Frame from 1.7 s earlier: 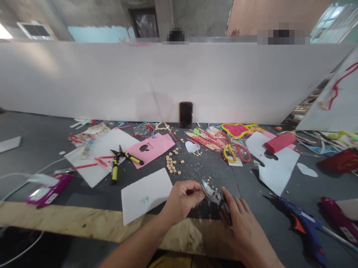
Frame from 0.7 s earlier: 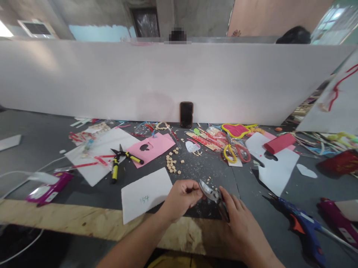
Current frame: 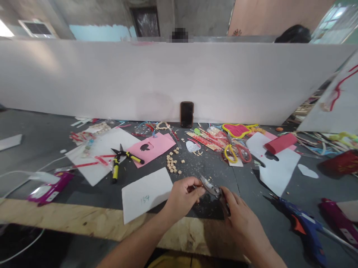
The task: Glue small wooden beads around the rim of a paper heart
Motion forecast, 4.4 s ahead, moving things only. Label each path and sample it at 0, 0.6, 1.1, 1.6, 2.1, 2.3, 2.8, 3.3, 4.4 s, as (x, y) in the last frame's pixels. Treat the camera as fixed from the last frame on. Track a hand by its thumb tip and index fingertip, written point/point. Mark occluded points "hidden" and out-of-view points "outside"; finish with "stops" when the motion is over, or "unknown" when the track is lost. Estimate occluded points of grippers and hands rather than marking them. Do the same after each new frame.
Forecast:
left hand: (204, 188)/(204, 191) (208, 194)/(202, 200) (206, 188)/(205, 191) (209, 191)/(203, 198) (205, 187)/(204, 189) (205, 186)/(203, 194) (208, 191)/(204, 197) (203, 186)/(204, 189) (207, 186)/(206, 193)
right hand: (230, 210)/(220, 188) (233, 221)/(219, 188) (231, 212)/(221, 189) (234, 221)/(221, 189) (231, 211)/(220, 188) (232, 213)/(221, 187) (233, 217)/(221, 190) (232, 212)/(222, 188) (228, 208)/(217, 191)

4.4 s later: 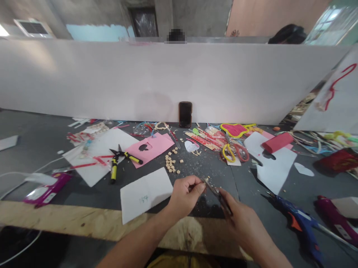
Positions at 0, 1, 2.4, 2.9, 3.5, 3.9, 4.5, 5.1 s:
metal pruning shears: (219, 196) (237, 192) (263, 155) (267, 160) stops
thin wooden stick: (195, 185) (169, 172) (145, 170) stops
left hand: (205, 185)/(204, 192) (170, 174)/(174, 172) (217, 165)/(217, 162) (220, 160)/(220, 162) (205, 173)/(203, 178) (204, 174)/(202, 177) (201, 174)/(198, 173) (201, 175)/(200, 172)
right hand: (226, 207)/(216, 190) (234, 204)/(237, 187) (266, 162)/(267, 153) (255, 200)/(250, 186) (205, 176)/(202, 175) (205, 176)/(200, 177) (215, 177)/(211, 171) (294, 222)/(308, 236)

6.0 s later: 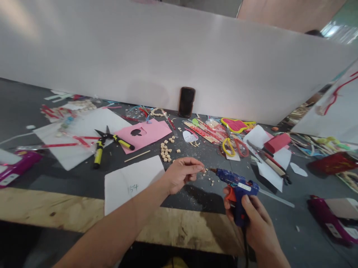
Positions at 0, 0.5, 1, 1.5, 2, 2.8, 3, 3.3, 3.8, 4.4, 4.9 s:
small wooden bead cluster: (204, 169) (202, 166) (204, 169) (204, 168) (205, 169) (205, 169) (204, 169) (204, 169) (199, 163) stops
left hand: (205, 167)/(202, 167) (204, 164)/(201, 165) (206, 167)/(203, 167) (206, 169)/(203, 168) (207, 171)/(203, 169) (207, 170)/(204, 169) (206, 171)/(204, 169) (206, 170)/(204, 168) (202, 163)/(198, 161) stops
right hand: (240, 195)/(230, 191) (237, 197)/(228, 192) (236, 198)/(227, 192) (236, 198)/(228, 193) (236, 197)/(227, 194) (235, 197)/(227, 199) (235, 198)/(227, 200) (235, 198)/(227, 199) (242, 198)/(235, 190) (237, 207)/(231, 188) (247, 207)/(233, 191)

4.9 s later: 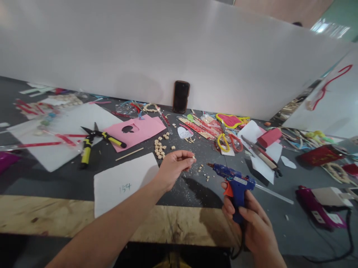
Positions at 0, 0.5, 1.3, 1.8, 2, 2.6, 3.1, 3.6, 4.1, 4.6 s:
blue hot glue gun: (236, 182) (252, 172) stops
small wooden bead cluster: (195, 160) (195, 160) (196, 163) (200, 165) (201, 166) (201, 166) (201, 166) (201, 164) stops
left hand: (197, 159)/(194, 157) (198, 160)/(196, 158) (199, 162)/(197, 161) (202, 166)/(200, 165) (204, 167)/(202, 165) (205, 167)/(202, 166) (203, 166)/(201, 165) (201, 166)/(200, 164) stops
right hand: (242, 201)/(228, 186) (257, 179)/(266, 192) (212, 171)/(209, 173) (209, 166)/(207, 169) (206, 165)/(205, 170) (204, 166)/(204, 170) (205, 165)/(204, 169) (211, 163)/(209, 163) (207, 167)/(201, 166) (205, 167)/(201, 168)

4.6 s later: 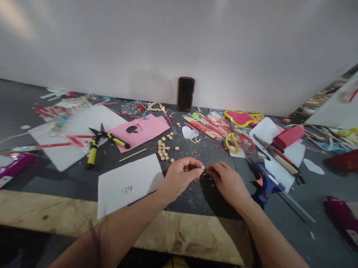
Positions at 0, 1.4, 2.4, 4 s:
blue hot glue gun: (266, 182) (266, 182) hidden (287, 202)
left hand: (203, 169)/(202, 167) (205, 167)/(202, 165) (203, 170)/(202, 169) (161, 182)/(162, 179)
right hand: (211, 170)/(207, 172) (216, 173)/(212, 173) (242, 177)/(236, 169) (291, 223)/(284, 208)

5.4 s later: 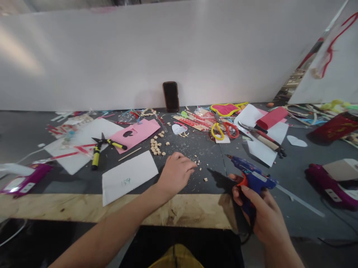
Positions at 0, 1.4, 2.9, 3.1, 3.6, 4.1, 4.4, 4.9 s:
blue hot glue gun: (253, 177) (240, 198) (241, 167) (234, 164) stops
left hand: (195, 169)/(198, 168) (202, 173)/(203, 173) (200, 173)/(202, 176) (199, 173)/(202, 175) (197, 173)/(200, 175) (200, 175)/(202, 177) stops
right hand: (241, 184)/(235, 178) (235, 203)/(228, 205) (252, 164)/(261, 174) (229, 174)/(232, 173) (205, 178)/(206, 180) (206, 179)/(205, 179) stops

